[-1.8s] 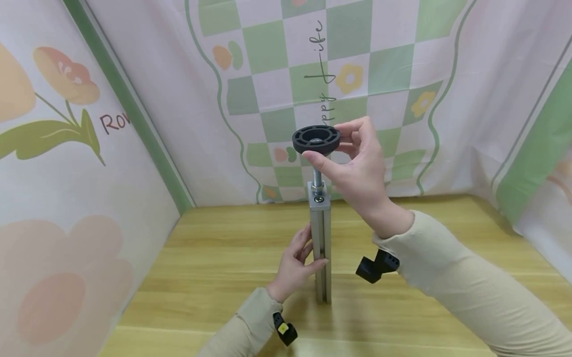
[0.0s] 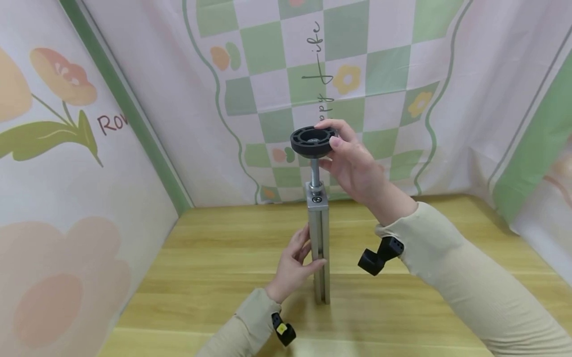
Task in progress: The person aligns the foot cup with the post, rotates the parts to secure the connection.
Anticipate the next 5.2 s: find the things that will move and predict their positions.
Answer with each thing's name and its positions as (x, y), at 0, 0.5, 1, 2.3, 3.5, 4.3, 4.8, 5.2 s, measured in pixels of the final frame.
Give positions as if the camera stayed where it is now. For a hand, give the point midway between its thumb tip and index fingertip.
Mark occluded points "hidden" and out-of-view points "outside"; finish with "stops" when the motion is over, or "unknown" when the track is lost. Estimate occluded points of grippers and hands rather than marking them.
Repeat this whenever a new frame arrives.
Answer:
right hand: (336, 132) (335, 135) (335, 135) (333, 137) (334, 128) (337, 132) (333, 142) (331, 144)

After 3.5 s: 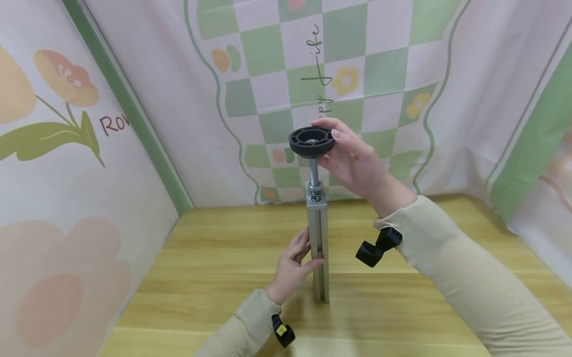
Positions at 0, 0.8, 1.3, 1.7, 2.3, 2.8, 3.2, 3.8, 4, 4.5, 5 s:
right hand: (332, 129) (335, 132) (331, 142) (329, 144) (329, 120) (326, 131) (324, 134) (328, 140) (327, 141) (323, 144) (321, 147)

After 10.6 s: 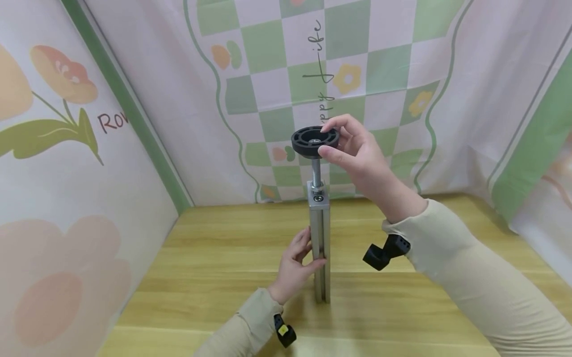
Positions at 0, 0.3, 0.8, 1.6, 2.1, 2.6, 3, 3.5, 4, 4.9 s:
right hand: (334, 142) (332, 144) (327, 147) (333, 124) (332, 127) (335, 134) (336, 136) (332, 144) (327, 147) (330, 121)

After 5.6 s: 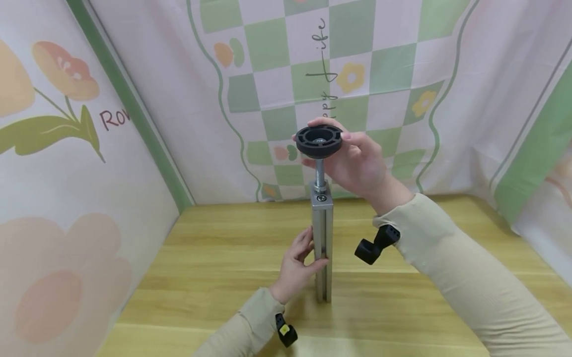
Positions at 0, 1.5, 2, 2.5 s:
right hand: (334, 132) (333, 143) (331, 140) (337, 123)

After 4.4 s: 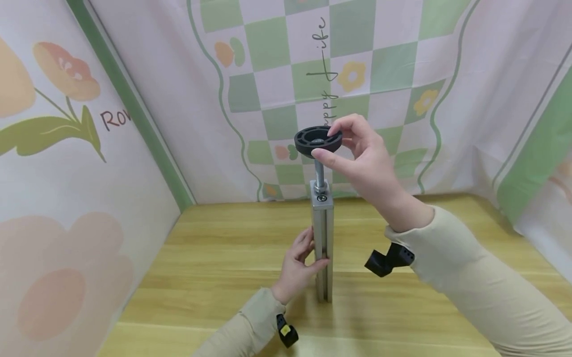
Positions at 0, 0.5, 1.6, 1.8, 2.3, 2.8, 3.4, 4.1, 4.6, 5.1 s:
right hand: (335, 146) (333, 144) (336, 128) (336, 128) (335, 134) (331, 139) (335, 130) (335, 128) (335, 133) (338, 139)

